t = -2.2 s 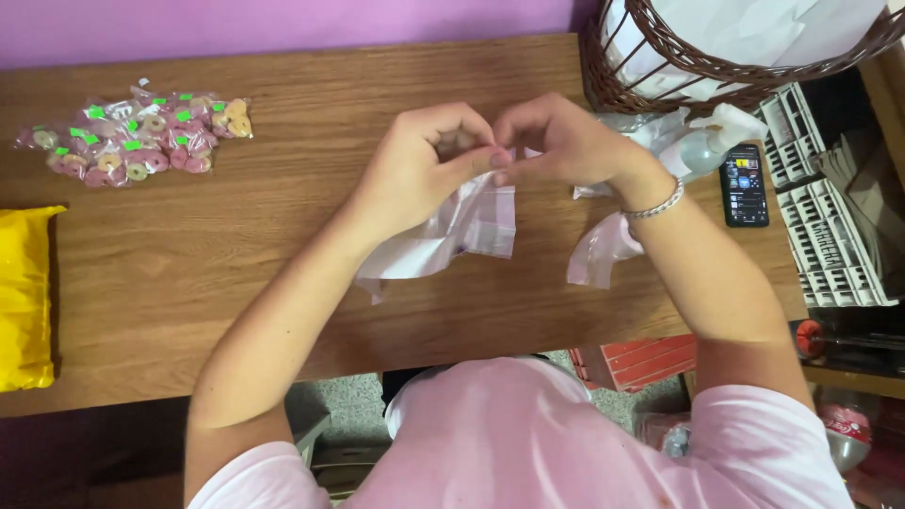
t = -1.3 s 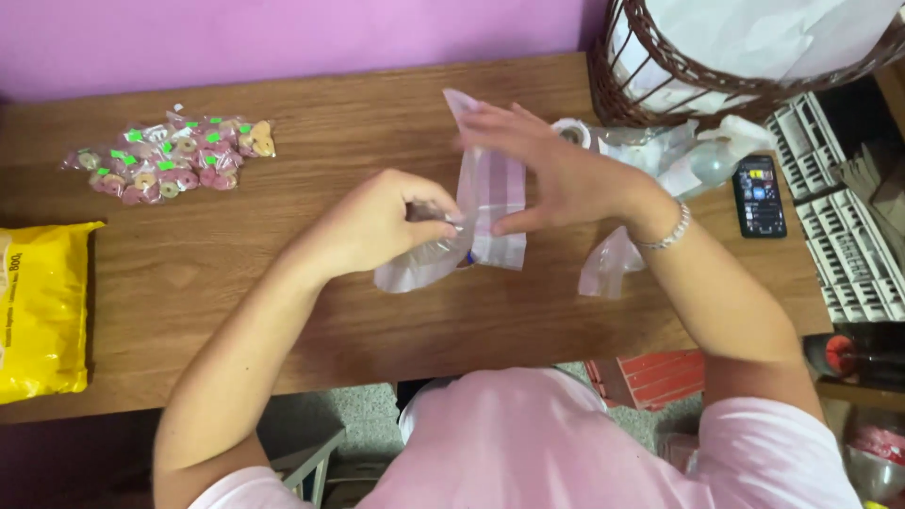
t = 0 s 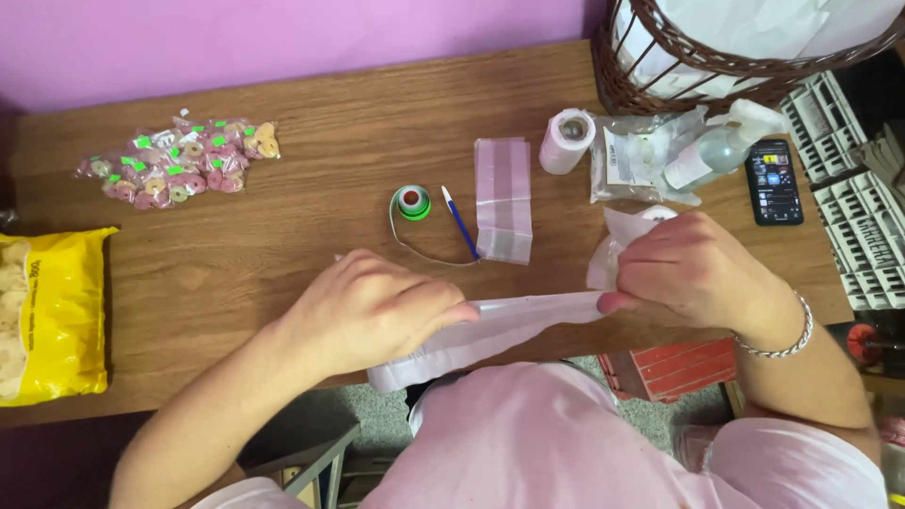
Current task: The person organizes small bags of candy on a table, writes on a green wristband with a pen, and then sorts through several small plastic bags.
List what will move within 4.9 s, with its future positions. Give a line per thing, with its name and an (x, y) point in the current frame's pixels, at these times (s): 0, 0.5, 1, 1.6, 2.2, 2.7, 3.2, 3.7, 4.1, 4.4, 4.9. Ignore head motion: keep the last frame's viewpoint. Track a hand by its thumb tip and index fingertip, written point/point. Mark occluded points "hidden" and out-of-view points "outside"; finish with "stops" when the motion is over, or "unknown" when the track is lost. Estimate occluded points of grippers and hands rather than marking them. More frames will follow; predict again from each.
roll of green sticker labels: (413, 204) (413, 204) (413, 204) (413, 204) (413, 204) (413, 204) (413, 204) (413, 204) (419, 199) (389, 198) (336, 198)
small clear plastic bag: (431, 349) (227, 282) (474, 170) (573, 260) (564, 290) (539, 164) (518, 197) (515, 199) (508, 200) hidden hidden
small clear plastic bag: (573, 303) (796, 265) (580, 295) (527, 379) (512, 336) (539, 160) (521, 198) (517, 200) (509, 191) stops
left hand: (471, 310)/(427, 312) (170, 234)/(164, 240) (433, 161)/(429, 190) (542, 261)/(547, 267) (539, 273)/(548, 281) (561, 265)/(571, 253) (506, 171)/(499, 167) (496, 144)/(493, 135) (434, 208)/(424, 182) (390, 212)/(397, 195) (376, 197)/(365, 172)
right hand: (599, 302)/(664, 290) (852, 254)/(840, 241) (548, 285)/(576, 267) (479, 388)/(494, 353) (566, 285)/(554, 253) (581, 165)/(583, 163) (531, 256)/(533, 257) (520, 253)/(535, 241) (532, 262)/(535, 243) (500, 262)/(500, 245) (669, 325)/(698, 273)

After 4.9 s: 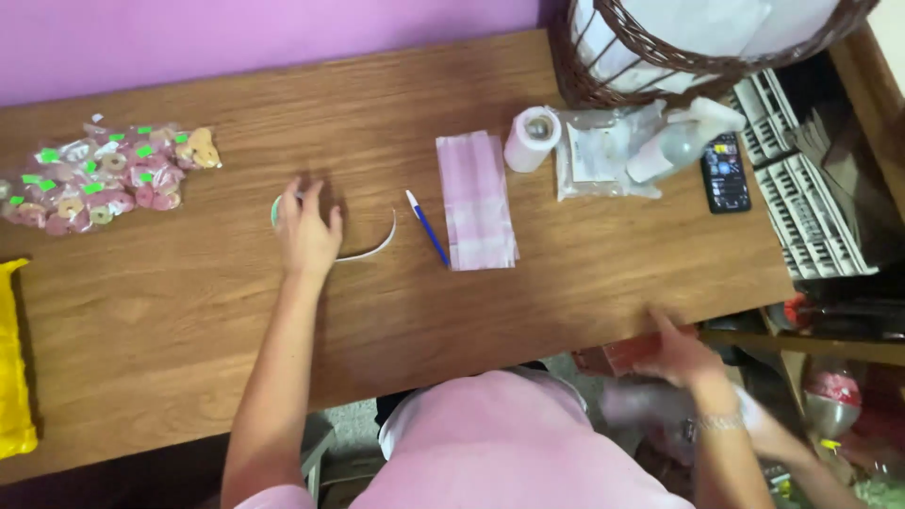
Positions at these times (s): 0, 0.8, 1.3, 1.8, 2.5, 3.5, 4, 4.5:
blue pen with white cap: (427, 228) (421, 211) (383, 188) (365, 185) (366, 200) stops
plastic bag roll with white core: (616, 228) (616, 228) (616, 228) (616, 228) (685, 278) (527, 220) (537, 243) (691, 207)
small clear plastic bag: hidden hidden hidden hidden hidden (397, 228) (462, 297) (421, 251)
left hand: (332, 209)/(317, 183) (471, 263)/(469, 230) (393, 228)/(407, 202) (386, 215)/(395, 199) (474, 244)/(481, 234) (342, 229)/(340, 225) (462, 246)/(469, 226) (407, 207)/(405, 208)
right hand: (638, 318)/(660, 263) (711, 332)/(721, 326) (731, 378)/(789, 354) (746, 400)/(826, 372) (659, 286)/(730, 248) (548, 207)/(500, 203) (537, 262)/(514, 186) (675, 192)/(727, 178)

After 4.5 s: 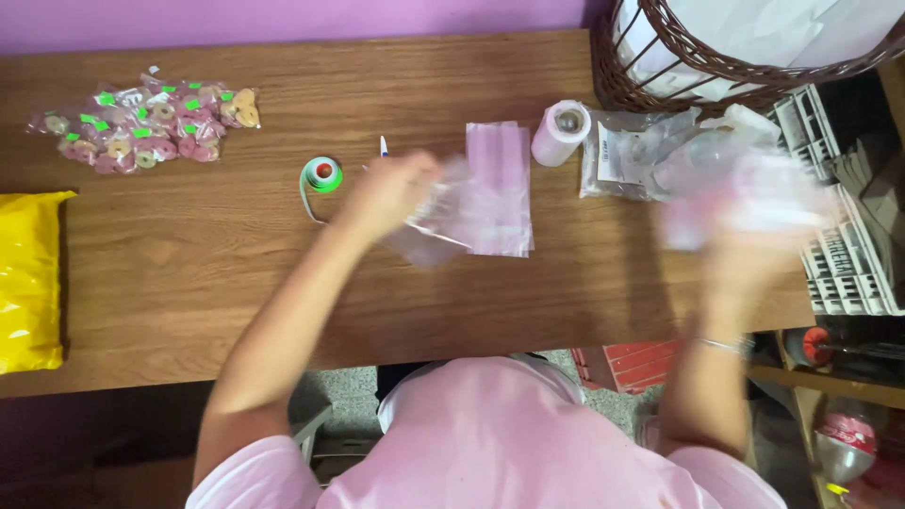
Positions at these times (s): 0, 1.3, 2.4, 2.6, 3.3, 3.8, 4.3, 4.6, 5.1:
plastic bag roll with white core: (721, 205) (575, 259) (552, 300) (567, 290) (792, 272) (746, 282) (746, 282) hidden hidden
plastic bag roll with dark hollow core: (561, 133) (561, 133) (561, 133) (561, 133) (561, 133) (561, 133) (631, 237) (672, 273) (682, 273)
small clear plastic bag: (445, 215) (487, 220) stops
small clear plastic bag: hidden (525, 246) (322, 306) (394, 257) (419, 225) (429, 247) (393, 262) (391, 254) (451, 258)
small clear plastic bag: hidden hidden (460, 301) (501, 288) (463, 198) (472, 212) (466, 208) (493, 206) (545, 214)
left hand: (437, 181)/(435, 182) (541, 227)/(538, 225) (267, 246)/(243, 217) (516, 267)/(524, 234) (410, 174)/(406, 191) (420, 195)/(426, 204) (417, 194)/(428, 201) (466, 192)/(469, 200) (486, 234)/(487, 221)
right hand: (707, 193)/(763, 183) (589, 255)/(594, 187) (563, 273)/(530, 243) (582, 262)/(539, 230) (787, 261)/(842, 269) (598, 162)/(633, 127) (613, 247)/(658, 198) (650, 278)/(707, 233) (561, 180)/(564, 169)

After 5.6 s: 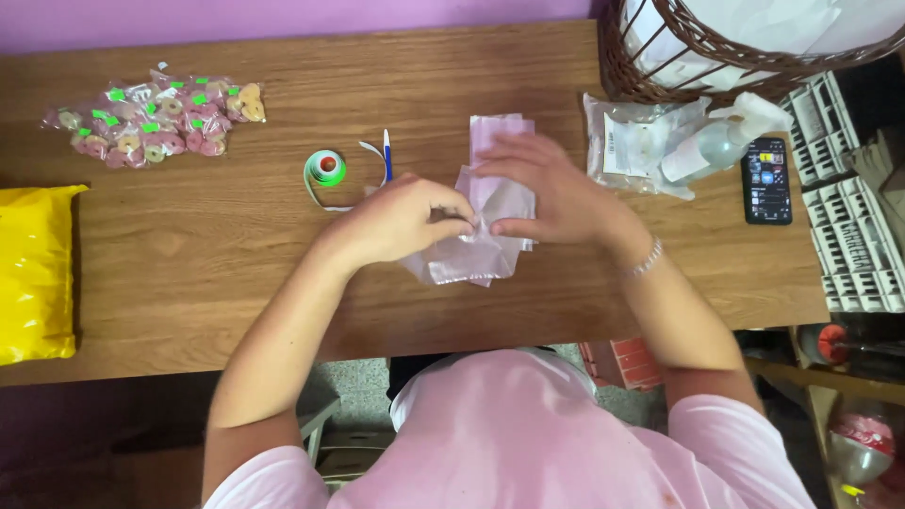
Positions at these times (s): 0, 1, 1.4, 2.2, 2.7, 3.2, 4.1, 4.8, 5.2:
small clear plastic bag: (436, 254) (456, 298) (267, 189) (481, 225) (486, 220) (482, 223) (475, 228) stops
small clear plastic bag: (488, 226) (564, 292) (820, 235) (594, 258) (581, 229) (505, 213) (493, 224) (488, 211) (487, 213)
left hand: (464, 231)/(475, 226) (468, 256)/(455, 259) (222, 149)/(231, 154) (459, 186)/(457, 175) (475, 194)/(476, 185) (488, 192)/(488, 192) (454, 246)/(451, 239) (464, 236)/(460, 219) (463, 244)/(455, 237)
right hand: (487, 228)/(480, 178) (594, 275)/(597, 276) (867, 244)/(852, 257) (598, 226)/(592, 217) (595, 217)/(588, 225) (542, 253)/(545, 260) (489, 169)/(492, 158) (493, 159)/(489, 152) (493, 152)/(489, 148)

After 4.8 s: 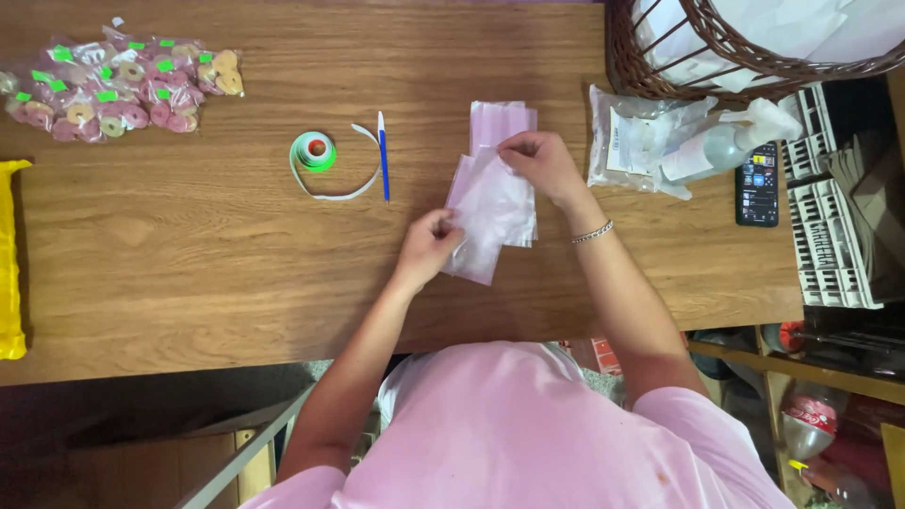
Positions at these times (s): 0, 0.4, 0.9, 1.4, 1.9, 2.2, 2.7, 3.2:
small clear plastic bag: (477, 240) (477, 240) (477, 240) (474, 236) (479, 205) (481, 235) (501, 189) (502, 172)
small clear plastic bag: (474, 225) (474, 225) (474, 225) (475, 231) (479, 205) (481, 235) (501, 189) (502, 172)
small clear plastic bag: (491, 209) (491, 212) (477, 214) (478, 226) (482, 201) (481, 235) (501, 189) (502, 171)
left hand: (464, 233)/(459, 215) (464, 243)/(455, 235) (451, 255)/(445, 239) (466, 283)/(459, 267) (477, 256)/(488, 248) (463, 177)/(482, 181) (504, 152)/(493, 136) (448, 236)/(448, 216)
right hand: (500, 156)/(496, 148) (501, 148)/(496, 144) (487, 166)/(490, 159) (485, 177)/(487, 172) (492, 169)/(496, 159) (503, 273)/(496, 267) (500, 265)/(499, 246) (507, 237)/(501, 217)

